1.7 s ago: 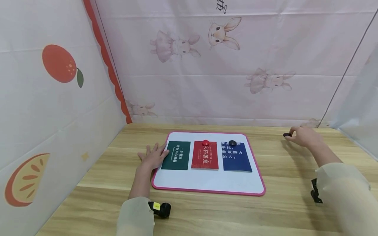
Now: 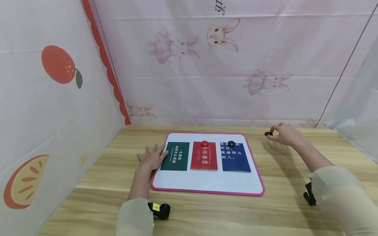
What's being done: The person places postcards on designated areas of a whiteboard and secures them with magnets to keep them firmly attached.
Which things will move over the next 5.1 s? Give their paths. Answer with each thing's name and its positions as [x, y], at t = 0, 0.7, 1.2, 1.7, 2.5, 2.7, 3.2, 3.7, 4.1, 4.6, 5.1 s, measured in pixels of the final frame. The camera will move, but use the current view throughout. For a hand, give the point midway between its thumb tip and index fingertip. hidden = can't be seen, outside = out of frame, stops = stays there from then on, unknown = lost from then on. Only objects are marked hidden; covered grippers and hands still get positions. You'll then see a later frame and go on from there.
black round magnet: [268, 134] [261, 136] [254, 136] [250, 136] [241, 136] [239, 137] [233, 136] [227, 137] [222, 137] [215, 136] [208, 136]
right hand: [265, 136] [258, 138] [252, 138] [248, 139] [239, 138] [237, 138] [232, 138] [225, 138] [219, 138] [213, 138] [205, 138]

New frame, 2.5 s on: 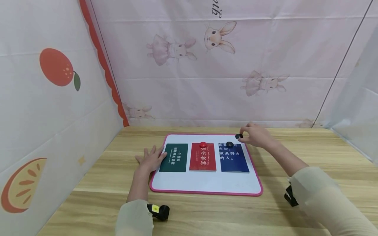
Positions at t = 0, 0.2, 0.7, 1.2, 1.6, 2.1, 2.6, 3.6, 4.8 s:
black round magnet: [239, 136] [237, 137] [232, 137] [225, 137] [220, 137] [213, 137] [206, 137] [189, 139] [180, 143]
right hand: [237, 139] [235, 139] [230, 138] [223, 139] [217, 139] [211, 138] [204, 139] [188, 141] [178, 144]

